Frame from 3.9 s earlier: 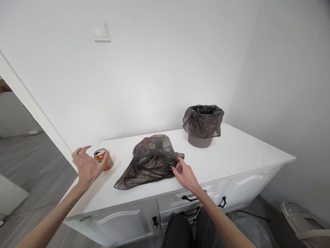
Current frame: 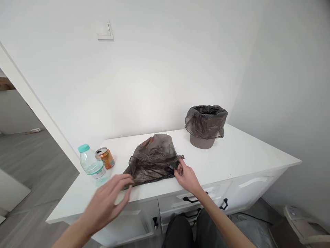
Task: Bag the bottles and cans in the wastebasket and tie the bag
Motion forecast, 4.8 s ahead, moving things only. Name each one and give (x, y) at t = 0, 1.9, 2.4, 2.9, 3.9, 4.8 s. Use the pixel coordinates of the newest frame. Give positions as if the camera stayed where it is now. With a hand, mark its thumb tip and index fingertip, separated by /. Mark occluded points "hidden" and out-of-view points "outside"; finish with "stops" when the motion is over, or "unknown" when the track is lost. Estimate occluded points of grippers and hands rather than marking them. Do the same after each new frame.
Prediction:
dark translucent plastic bag: (154, 160) (152, 157) (152, 158) (152, 157) (159, 153) (157, 158)
clear bottle with teal cap: (171, 147) (171, 147) (171, 147) (171, 147) hidden (116, 153)
right hand: (176, 171)/(175, 163) (177, 170)/(176, 160) (177, 171)/(176, 160) (177, 170)/(176, 159) (185, 163)/(185, 151) (184, 165)/(184, 155)

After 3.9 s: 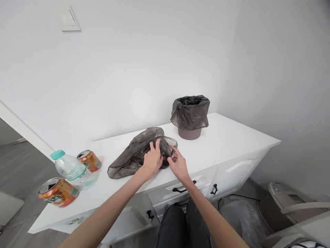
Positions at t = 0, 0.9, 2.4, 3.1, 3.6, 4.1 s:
dark translucent plastic bag: (143, 152) (142, 157) (136, 184) (132, 178) (149, 172) (147, 173)
left hand: (160, 154)/(160, 139) (86, 145)/(92, 137) (100, 167)/(108, 164) (131, 215)/(138, 185) (141, 187)/(146, 168) (118, 203)/(135, 189)
right hand: (170, 158)/(170, 147) (168, 161)/(169, 150) (176, 153)/(176, 149) (173, 160)/(175, 151) (182, 160)/(185, 145) (183, 181)/(177, 171)

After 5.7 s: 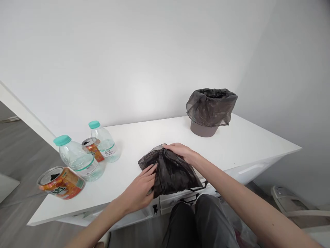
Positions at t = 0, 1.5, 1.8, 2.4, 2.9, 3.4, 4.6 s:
dark translucent plastic bag: (170, 171) (165, 162) (164, 160) (164, 159) (210, 147) (217, 145) (216, 147)
right hand: (162, 145)/(163, 151) (176, 155)/(174, 146) (158, 164)/(158, 153) (166, 160)/(167, 150) (210, 147)/(208, 140) (217, 144)/(215, 136) (218, 121)/(219, 104)

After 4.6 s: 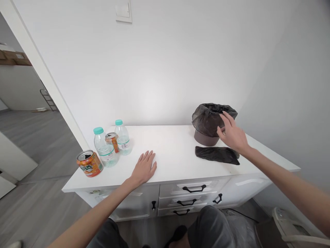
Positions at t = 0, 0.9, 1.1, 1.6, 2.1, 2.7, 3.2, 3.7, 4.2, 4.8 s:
clear bottle with teal cap: (123, 137) (123, 137) (123, 137) (123, 137) (123, 137) (123, 137) (122, 139) (163, 94) (166, 119) hidden
small wastebasket with dark liner: (210, 124) (184, 125) (174, 131) (169, 135) (171, 133) stops
left hand: (156, 163)/(155, 155) (154, 164)/(155, 156) (154, 164)/(155, 156) (154, 164)/(155, 156) (154, 165)/(156, 157) (139, 155)/(145, 148) (123, 128)/(124, 123) (158, 69)/(158, 58) (168, 114)/(169, 111) (158, 113)/(158, 115)
right hand: (218, 131)/(220, 117) (192, 121)/(196, 117) (182, 127)/(185, 121) (180, 134)/(180, 127) (196, 155)/(194, 158) (197, 157)/(195, 160) (196, 156)/(194, 160) stops

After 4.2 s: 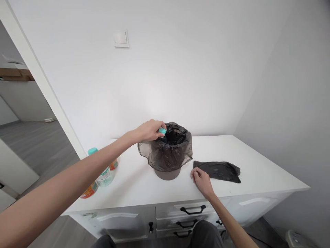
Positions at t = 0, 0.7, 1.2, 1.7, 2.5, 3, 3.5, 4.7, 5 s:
orange soda can: (113, 164) (113, 164) (113, 164) (113, 164) (113, 164) (113, 163) (166, 131) (162, 141) (162, 141)
clear bottle with teal cap: (102, 172) (102, 172) (99, 172) (141, 120) (180, 144) stops
orange soda can: (89, 189) (89, 189) (89, 189) (89, 189) (89, 189) (89, 189) (89, 189) (128, 129) (173, 135)
left hand: (163, 135)/(165, 130) (153, 134)/(154, 134) (101, 154)/(100, 146) (152, 112)/(151, 98) (129, 129)/(129, 124) (112, 162)/(115, 153) (167, 134)/(167, 107) (142, 135)/(129, 109) (175, 138)/(175, 120)

